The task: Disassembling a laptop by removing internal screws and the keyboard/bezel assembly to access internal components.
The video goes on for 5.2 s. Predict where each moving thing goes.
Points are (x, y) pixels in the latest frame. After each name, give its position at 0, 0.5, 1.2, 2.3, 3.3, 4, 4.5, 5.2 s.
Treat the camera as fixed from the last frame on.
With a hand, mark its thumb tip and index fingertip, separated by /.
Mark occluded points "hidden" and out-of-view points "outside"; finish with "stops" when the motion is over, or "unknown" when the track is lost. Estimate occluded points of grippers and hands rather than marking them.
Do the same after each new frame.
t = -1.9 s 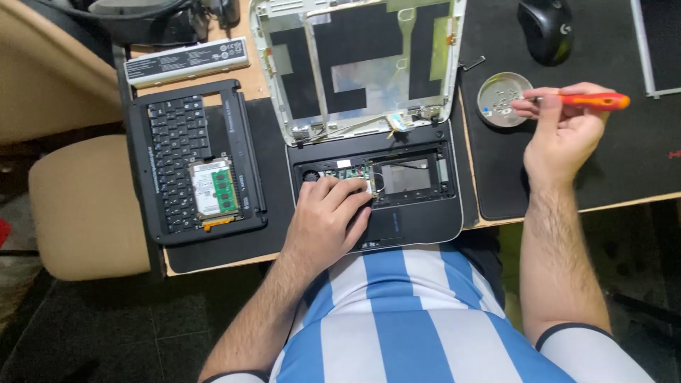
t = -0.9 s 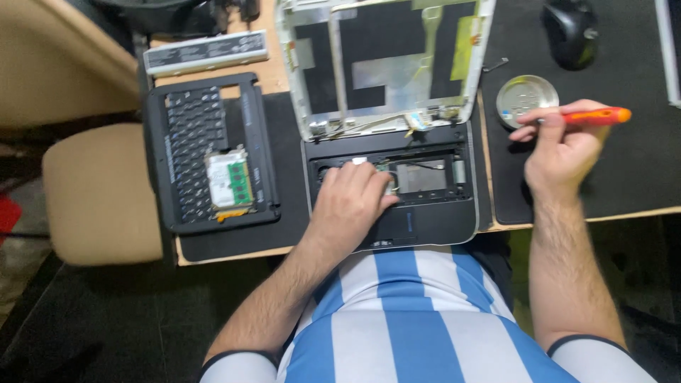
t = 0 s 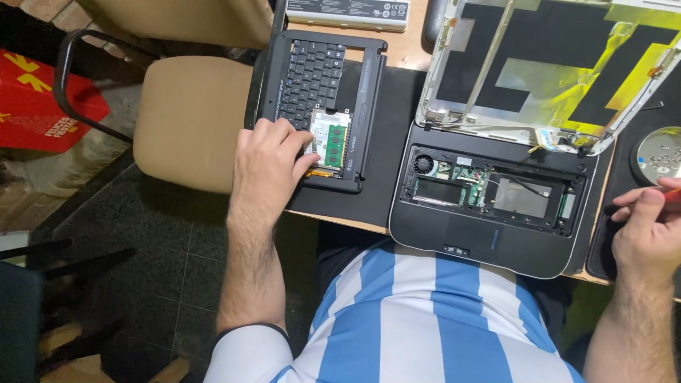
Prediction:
orange-handled screwdriver: (670, 197) (680, 195) outside outside (652, 215) (644, 194) (635, 180) (613, 267)
open, partly disassembled laptop: (498, 157) (498, 157) (498, 157) (495, 160) (501, 158) (498, 149) (492, 143) (496, 137)
left hand: (317, 158)/(308, 138) (313, 159)/(310, 136) (359, 164)/(354, 156) (424, 187)/(411, 138) (391, 201)/(413, 148) (426, 180)/(424, 144) (424, 166)/(417, 141) (424, 228)/(419, 195)
right hand: (660, 190)/(657, 184) (664, 191)/(663, 183) (662, 187)/(672, 186) (661, 198)/(632, 207) (638, 213)/(612, 212) (634, 193)/(599, 200) (624, 180)/(592, 192) (577, 255)/(597, 241)

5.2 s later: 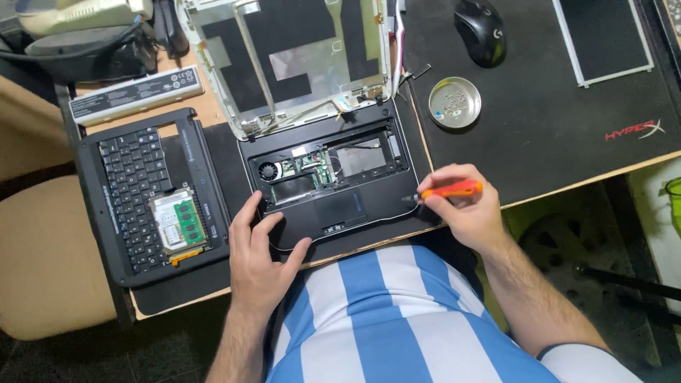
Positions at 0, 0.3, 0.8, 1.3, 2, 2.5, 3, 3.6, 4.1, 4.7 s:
orange-handled screwdriver: (449, 191) (452, 204) (456, 213) (446, 227) (457, 218) (451, 219) (441, 210) (446, 215) (433, 241) (443, 250)
right hand: (422, 196)/(430, 177) (425, 209)/(440, 201) (428, 214)/(443, 206) (428, 231)/(428, 219) (432, 222)/(433, 216) (421, 223)/(431, 215) (414, 218)/(424, 211) (420, 221)/(427, 213) (406, 232)/(417, 228) (410, 241)/(419, 239)

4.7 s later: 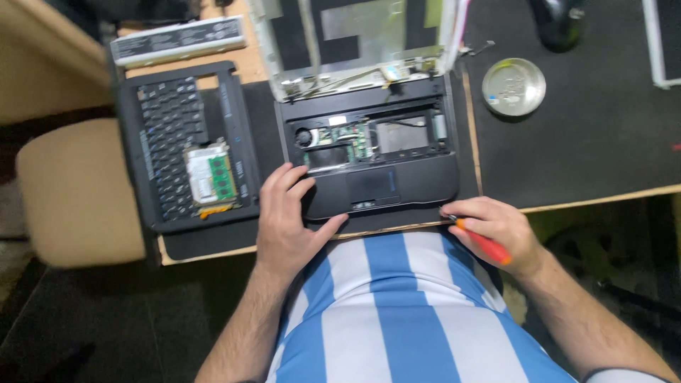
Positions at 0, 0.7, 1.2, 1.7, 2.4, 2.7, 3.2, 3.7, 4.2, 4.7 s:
orange-handled screwdriver: (481, 242) (295, 185) (289, 180) (274, 196) (270, 160) (376, 165) (392, 181) (395, 182) (392, 185) (323, 129)
open, partly disassembled laptop: (365, 106) (340, 112) (332, 114) (338, 110) (344, 108) (347, 111) (358, 109) stops
left hand: (344, 213)/(313, 179) (293, 225)/(290, 225) (289, 226)/(288, 226) (294, 225)/(291, 224) (301, 222)/(288, 219) (307, 221)/(287, 207) (316, 221)/(292, 202) (316, 220)/(292, 203) (318, 222)/(293, 206) (319, 224)/(290, 208)
right hand: (446, 227)/(457, 227) (287, 197)/(281, 186) (286, 197)/(277, 184) (281, 206)/(269, 192) (275, 185)/(273, 169) (371, 185)/(373, 163) (397, 215)/(393, 175) (398, 211)/(395, 174) (397, 213)/(394, 178) (309, 146)/(309, 149)

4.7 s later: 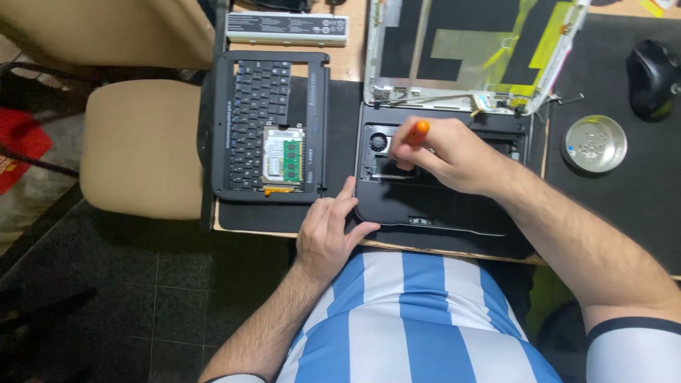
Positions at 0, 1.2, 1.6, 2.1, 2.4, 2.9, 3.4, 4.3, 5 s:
orange-handled screwdriver: (414, 136) (369, 119) (362, 131) (357, 119) (350, 129) (352, 125) (344, 152) (360, 122) (344, 150)
right hand: (397, 149)/(394, 151) (362, 142)/(353, 118) (358, 151)/(346, 126) (354, 148)/(343, 118) (357, 153)/(341, 124) (349, 154)/(339, 128) (356, 167)/(335, 148) (355, 145)/(349, 123) (356, 160)/(342, 140)

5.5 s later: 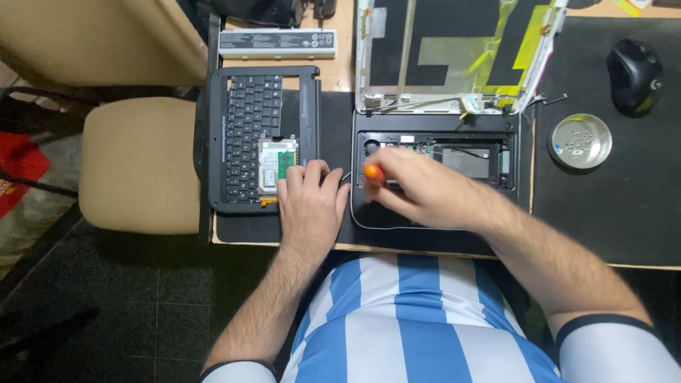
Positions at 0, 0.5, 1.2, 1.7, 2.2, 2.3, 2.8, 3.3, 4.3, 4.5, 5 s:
orange-handled screwdriver: (373, 174) (588, 199) (488, 225) (521, 212) (521, 215) (518, 215) (548, 204) (585, 155) (584, 152) (582, 147) (575, 151)
left hand: (347, 184)/(339, 176) (338, 173)/(333, 173) (443, 224)/(452, 215) (452, 222)/(461, 217) (455, 224)/(460, 220) (455, 224)/(460, 221) (441, 231)/(433, 207) (429, 230)/(433, 194) (463, 229)/(471, 181) (464, 230)/(461, 186) (467, 228)/(461, 189)
right hand: (373, 193)/(362, 177) (572, 204)/(566, 201) (453, 219)/(477, 232) (514, 212)/(498, 219) (500, 218)/(495, 210) (493, 220)/(492, 210) (527, 203)/(542, 192) (555, 153)/(584, 148) (550, 145)/(588, 146) (548, 144)/(586, 143) (536, 144)/(579, 151)

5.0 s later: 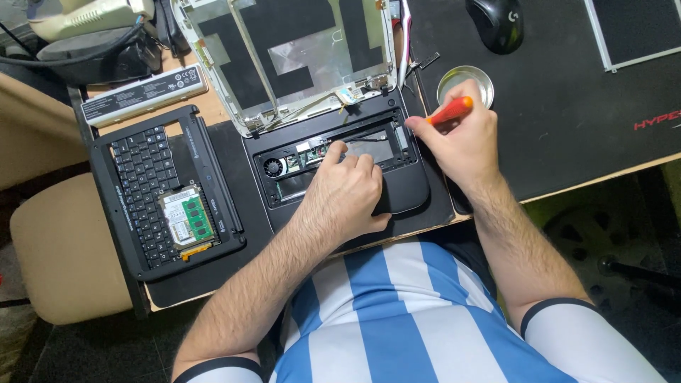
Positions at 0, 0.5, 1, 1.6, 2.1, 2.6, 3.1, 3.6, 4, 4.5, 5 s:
orange-handled screwdriver: (448, 113) (457, 107) (395, 99) (215, 155) (212, 164) (195, 174) (178, 164) (455, 140) (469, 146) (473, 151) (473, 151)
left hand: (384, 217)/(366, 181) (388, 217)/(366, 180) (393, 217)/(369, 178) (387, 215)/(365, 187) (384, 213)/(365, 183) (387, 213)/(366, 190) (390, 214)/(369, 182) (392, 222)/(365, 183) (351, 245)/(325, 203) (305, 246)/(261, 213) (300, 250)/(258, 218)
right hand: (413, 117)/(451, 112) (421, 108)/(448, 101) (368, 115)/(387, 97) (230, 174)/(229, 156) (230, 183)/(222, 166) (221, 190)/(220, 173) (204, 182)/(210, 168) (457, 158)/(452, 128) (453, 173)/(462, 138) (384, 223)/(364, 169) (382, 229)/(363, 178)

